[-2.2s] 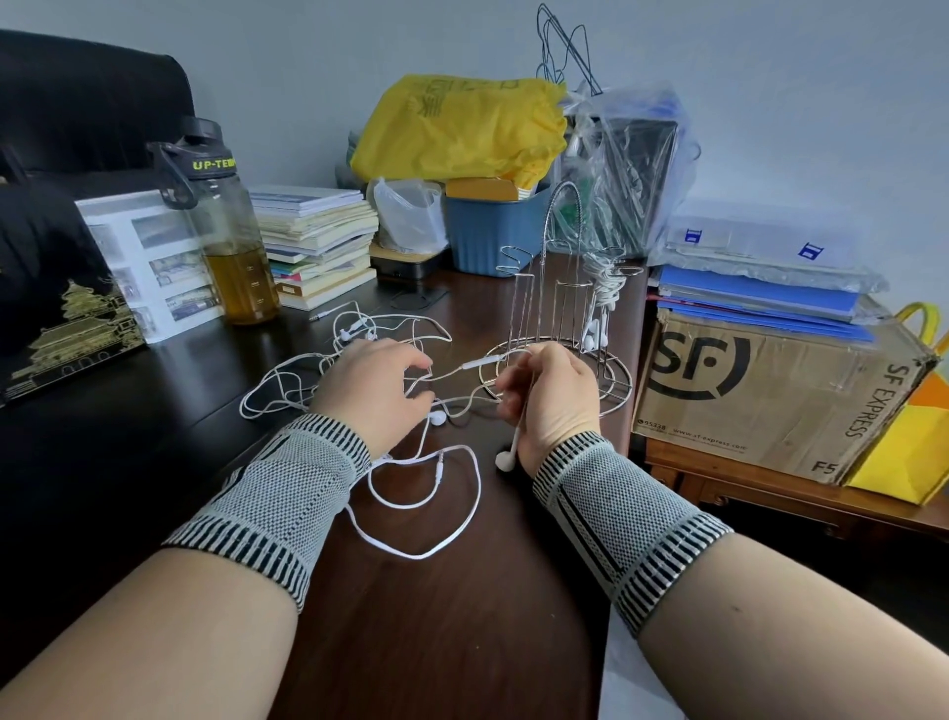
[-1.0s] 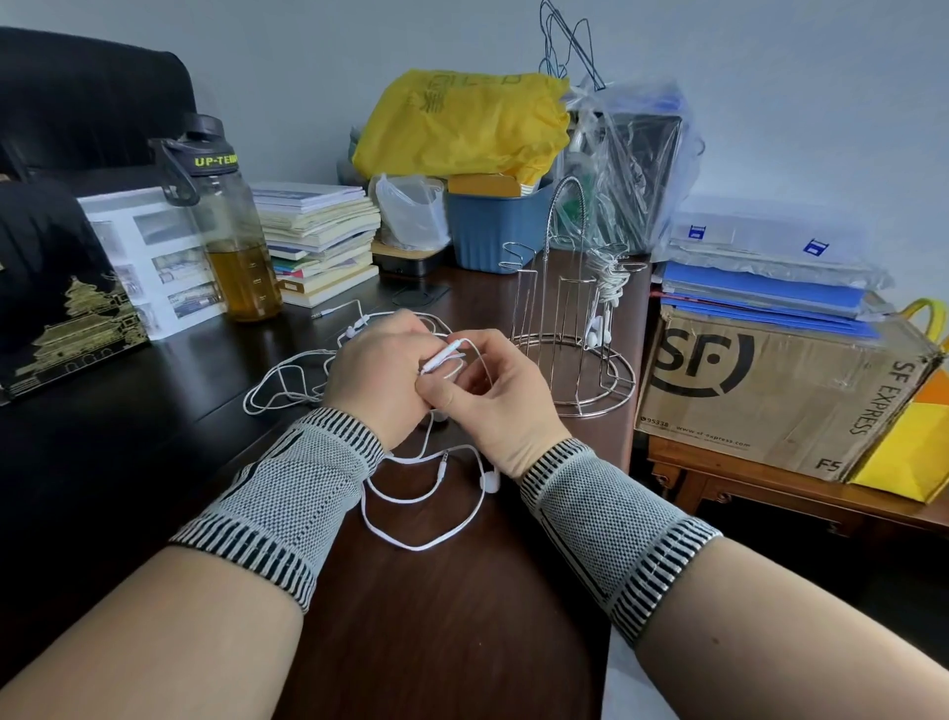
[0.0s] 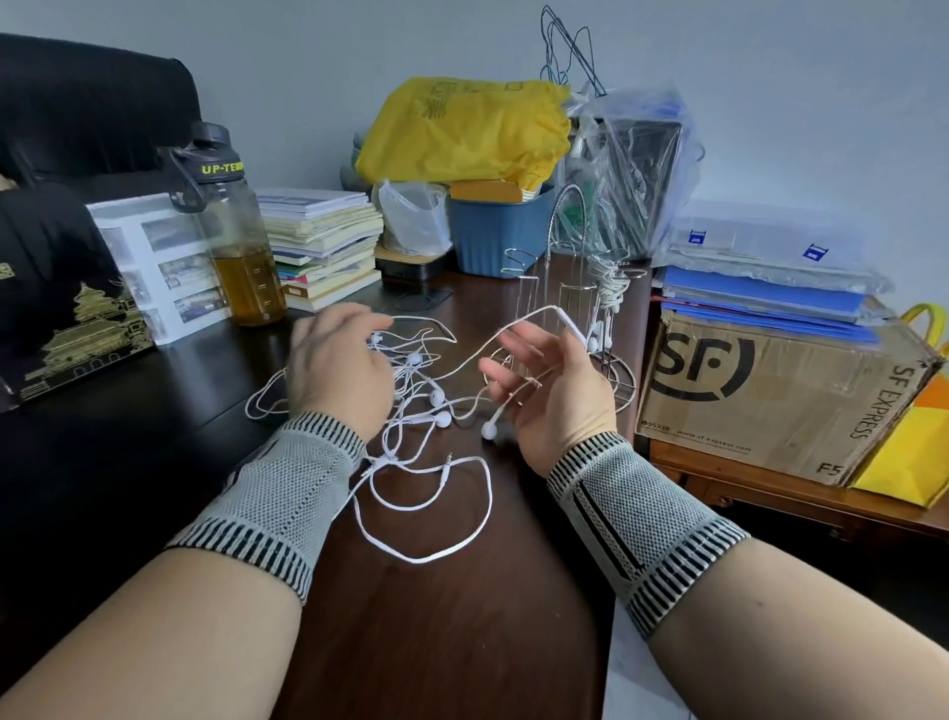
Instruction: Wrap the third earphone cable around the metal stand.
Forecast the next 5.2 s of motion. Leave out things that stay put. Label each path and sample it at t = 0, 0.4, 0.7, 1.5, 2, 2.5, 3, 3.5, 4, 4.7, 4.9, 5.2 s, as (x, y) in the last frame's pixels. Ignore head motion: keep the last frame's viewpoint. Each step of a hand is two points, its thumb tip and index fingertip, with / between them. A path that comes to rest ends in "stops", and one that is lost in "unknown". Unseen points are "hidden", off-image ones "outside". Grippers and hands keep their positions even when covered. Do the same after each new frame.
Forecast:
white earphone cable: (552, 312) (578, 314) (570, 314) (531, 338) (578, 335) (585, 334) (576, 324) (602, 334) (525, 421) (527, 412) (577, 369) (615, 347)
tangled bunch of white earphones: (403, 416) (415, 422) (419, 421) (458, 418) (466, 436) (433, 406) (443, 406) (479, 408) (461, 401) (462, 401) (457, 400) (495, 339)
left hand: (360, 342)/(384, 312) (413, 368)/(424, 367) (423, 335)/(425, 347) (457, 306)/(447, 300) (509, 375)/(508, 394) (398, 314)/(408, 328) (410, 315)/(428, 330) (495, 393)/(504, 373) (495, 394)/(485, 402) (452, 386)/(453, 410) (446, 391)/(445, 370) (561, 454)/(558, 351)
right hand: (556, 333)/(508, 329) (598, 287)/(529, 300) (565, 321)/(550, 340) (519, 329)/(507, 347) (560, 326)/(573, 330) (608, 313)/(621, 325) (590, 311)/(584, 318) (588, 318)/(596, 329) (504, 403)/(514, 411) (520, 384)/(528, 396) (576, 357)/(583, 361) (626, 335)/(634, 343)

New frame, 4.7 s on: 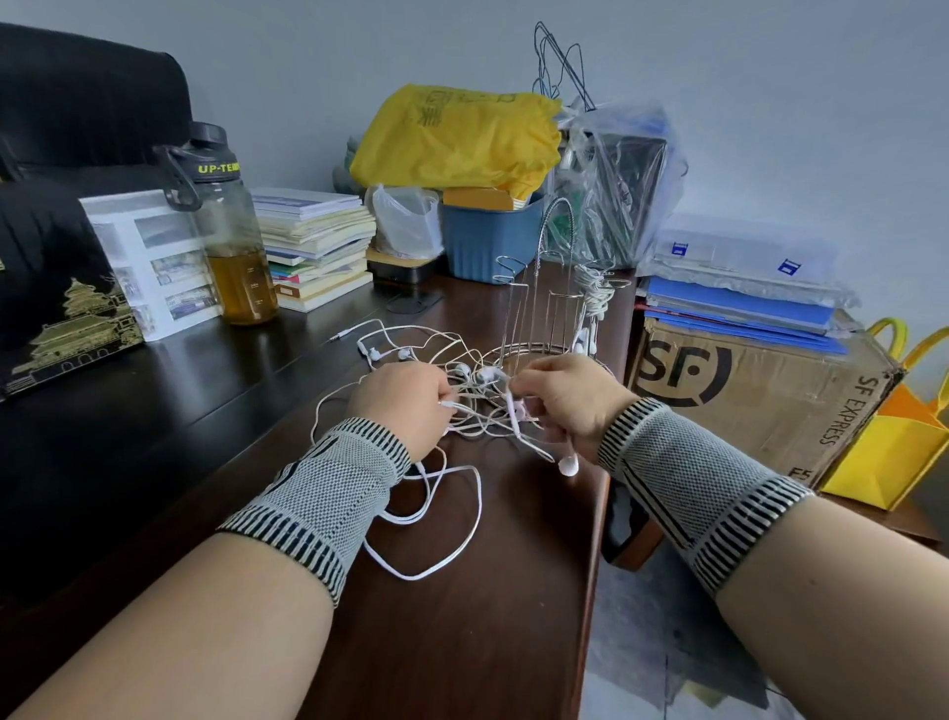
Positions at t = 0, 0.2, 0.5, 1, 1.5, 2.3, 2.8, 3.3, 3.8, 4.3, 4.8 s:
white earphone cable: (515, 416) (562, 374) (598, 354) (649, 410) (628, 366) (729, 375) (725, 371) (764, 362) (755, 340) (756, 348) (727, 351)
tangled bunch of white earphones: (452, 404) (447, 402) (487, 345) stops
left hand: (442, 390)/(443, 412) (437, 394)/(436, 374) (546, 455)/(545, 357) (645, 360)/(620, 394) (613, 294)/(583, 321) (750, 343)/(698, 389) (696, 363)/(697, 386) (750, 348)/(750, 372) (733, 330)/(737, 346) (735, 340)/(729, 364) (691, 350)/(680, 363)
right hand: (508, 389)/(515, 400) (562, 364)/(569, 367) (608, 344)/(616, 351) (667, 392)/(664, 410) (661, 395)/(628, 406) (727, 373)/(761, 387) (774, 385)/(783, 360) (765, 352)/(774, 356) (776, 362)/(787, 360) (796, 339)/(784, 339) (796, 353)/(796, 350)

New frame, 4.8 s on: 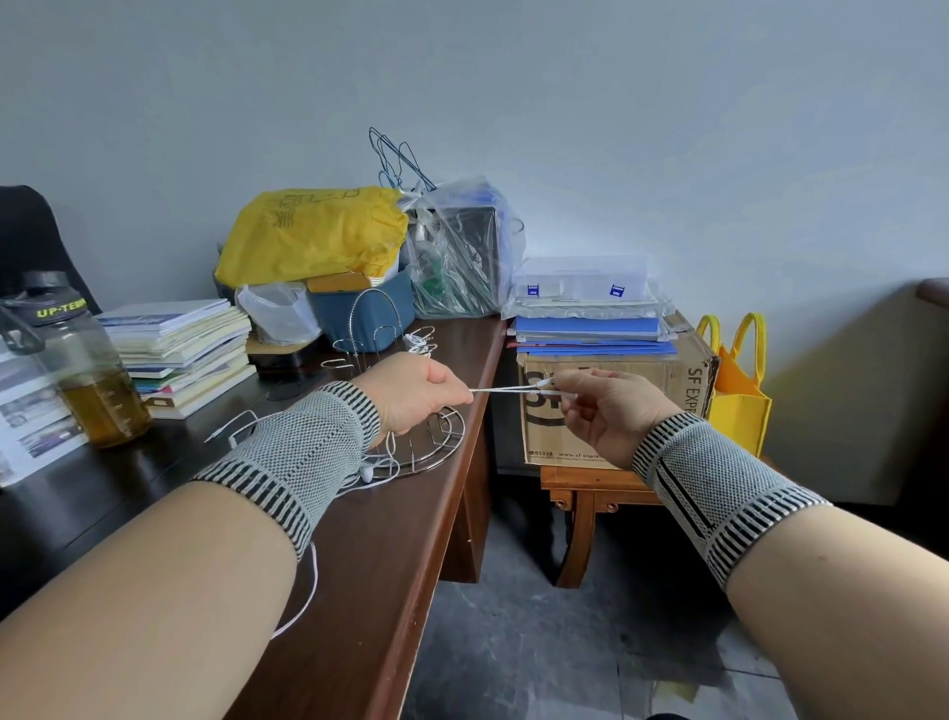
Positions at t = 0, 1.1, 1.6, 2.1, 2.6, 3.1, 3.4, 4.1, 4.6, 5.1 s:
white earphone cable: (501, 390) (372, 333) (362, 357) (388, 402) (381, 403) (379, 388) (382, 396) (381, 445) (377, 431) (395, 450)
tangled bunch of white earphones: (363, 474) (363, 474) (363, 474) (363, 474) (363, 474) (363, 474) (363, 474) (266, 495) (272, 497) (265, 493)
left hand: (474, 396)/(469, 408) (351, 350)/(355, 357) (356, 369)/(368, 382) (386, 417)/(394, 438) (376, 433)/(392, 452) (368, 439)/(380, 467) (363, 460)/(364, 494) (266, 474)/(265, 495) (273, 463)/(283, 472) (289, 472)/(297, 480)
right hand: (549, 382)/(551, 379) (402, 327)/(404, 330) (378, 346)/(373, 350) (382, 363)/(370, 368) (399, 344)/(390, 348) (422, 392)/(414, 396) (355, 448)/(350, 463) (407, 436)/(393, 444) (403, 438)/(430, 410) (299, 472)/(318, 487)

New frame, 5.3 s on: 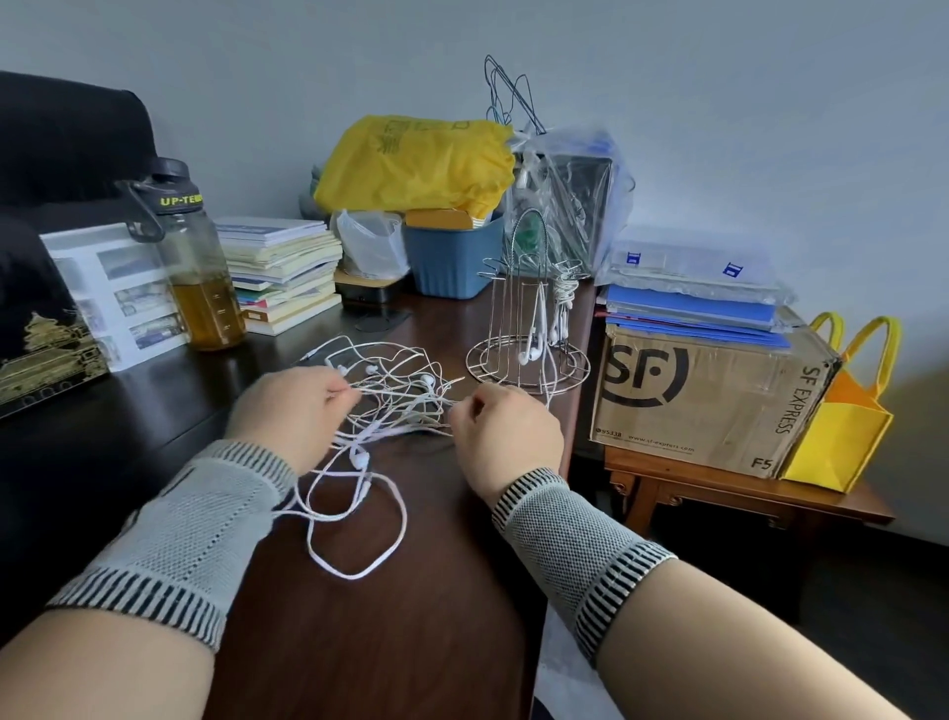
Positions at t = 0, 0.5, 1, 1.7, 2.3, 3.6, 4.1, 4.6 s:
white earphone cable: (541, 386) (487, 392) (551, 398) (605, 426) (630, 418) (597, 403) (517, 394) (597, 435)
tangled bunch of white earphones: (378, 416) (369, 423) (365, 386) (408, 407) (401, 410) (387, 414) (381, 390) (383, 393)
left hand: (354, 377)/(344, 401) (373, 414)/(362, 428) (436, 396)/(425, 418) (413, 394)/(405, 416) (397, 372)/(390, 387) (359, 348)/(365, 357) (460, 376)/(462, 380) (446, 367)/(454, 373)
right hand: (467, 389)/(469, 411) (491, 386)/(489, 413) (441, 420)/(425, 381) (633, 436)/(649, 481) (677, 453)/(677, 471) (684, 418)/(662, 453) (495, 415)/(488, 368) (606, 347)/(603, 403)

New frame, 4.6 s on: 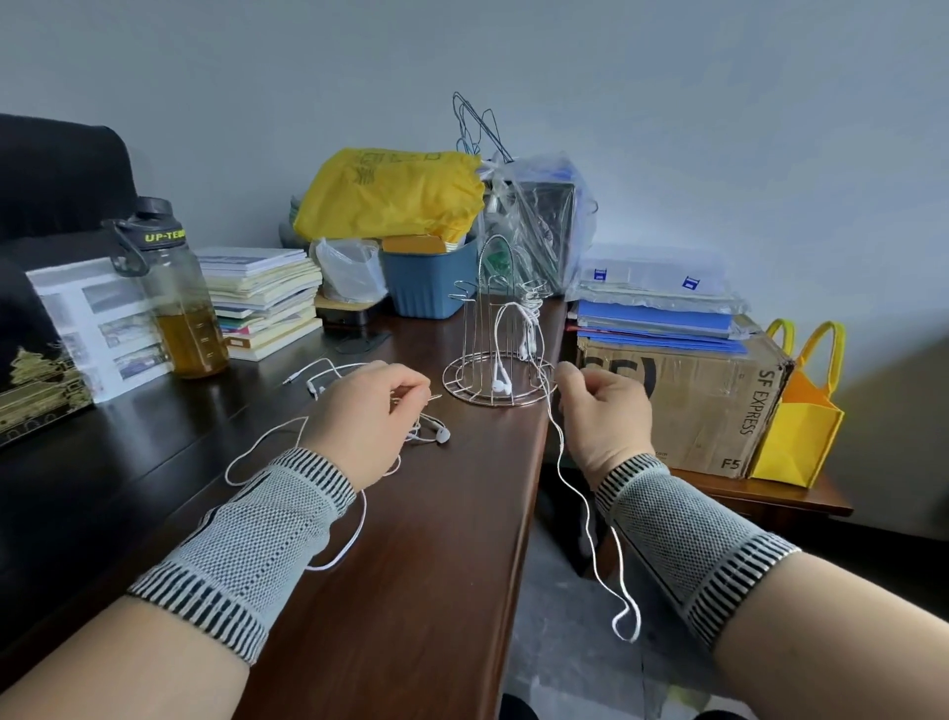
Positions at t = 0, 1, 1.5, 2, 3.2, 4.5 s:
white earphone cable: (560, 438) (554, 374) (526, 334) (531, 340) (522, 337) (519, 339)
tangled bunch of white earphones: (363, 408) (346, 421) stops
left hand: (420, 382)/(428, 387) (509, 315)/(508, 325) (508, 328)/(512, 336) (505, 345)/(504, 363) (514, 340)/(523, 349) (511, 336)/(518, 338)
right hand: (564, 359)/(565, 409) (557, 345)/(564, 360) (526, 343)/(535, 346) (526, 365)/(531, 360) (554, 343)/(546, 361) (528, 343)/(526, 363)

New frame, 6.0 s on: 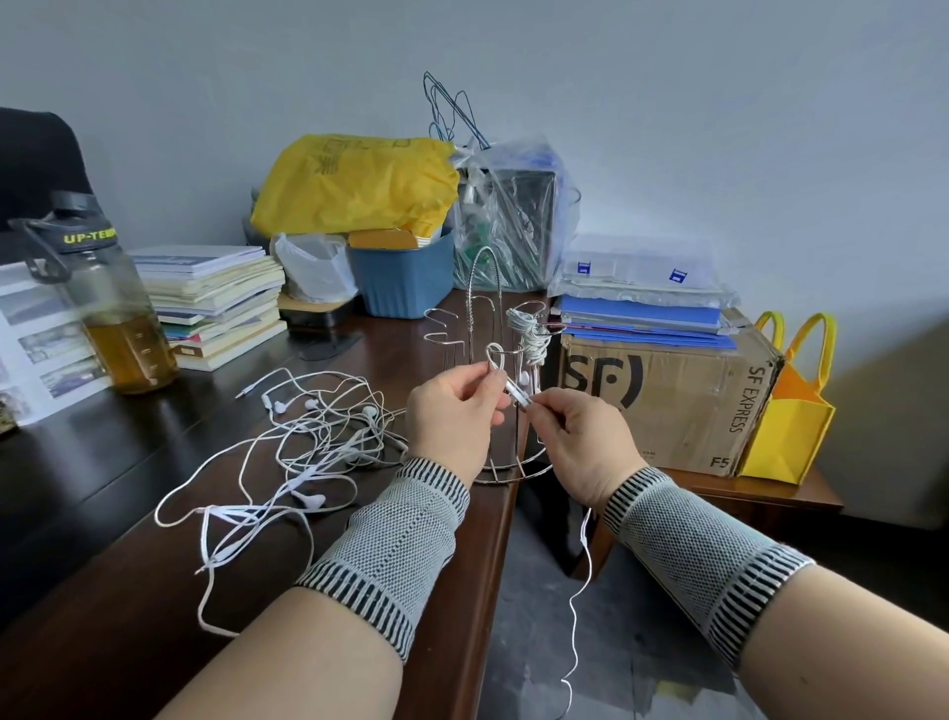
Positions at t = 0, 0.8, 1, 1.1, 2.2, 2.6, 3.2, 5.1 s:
white earphone cable: (515, 390) (523, 385) (521, 375) (519, 372) (514, 373) (525, 384) (517, 394) (537, 366)
metal wire stand: (491, 365) (499, 366) (498, 367) (498, 366) (497, 364) (502, 364) (499, 365) (513, 363)
left hand: (499, 367)/(495, 360) (499, 366)/(501, 366) (498, 367)/(501, 368) (498, 367)/(503, 368) (504, 349)/(492, 321) (504, 365)/(495, 349) (503, 368)/(501, 378) (505, 361)/(505, 365)
right hand: (530, 400)/(523, 414) (552, 393)/(548, 409) (543, 382)/(537, 391) (541, 374)/(535, 382) (532, 371)/(535, 389) (542, 389)/(545, 411) (530, 392)/(551, 411) (508, 324)/(537, 309)

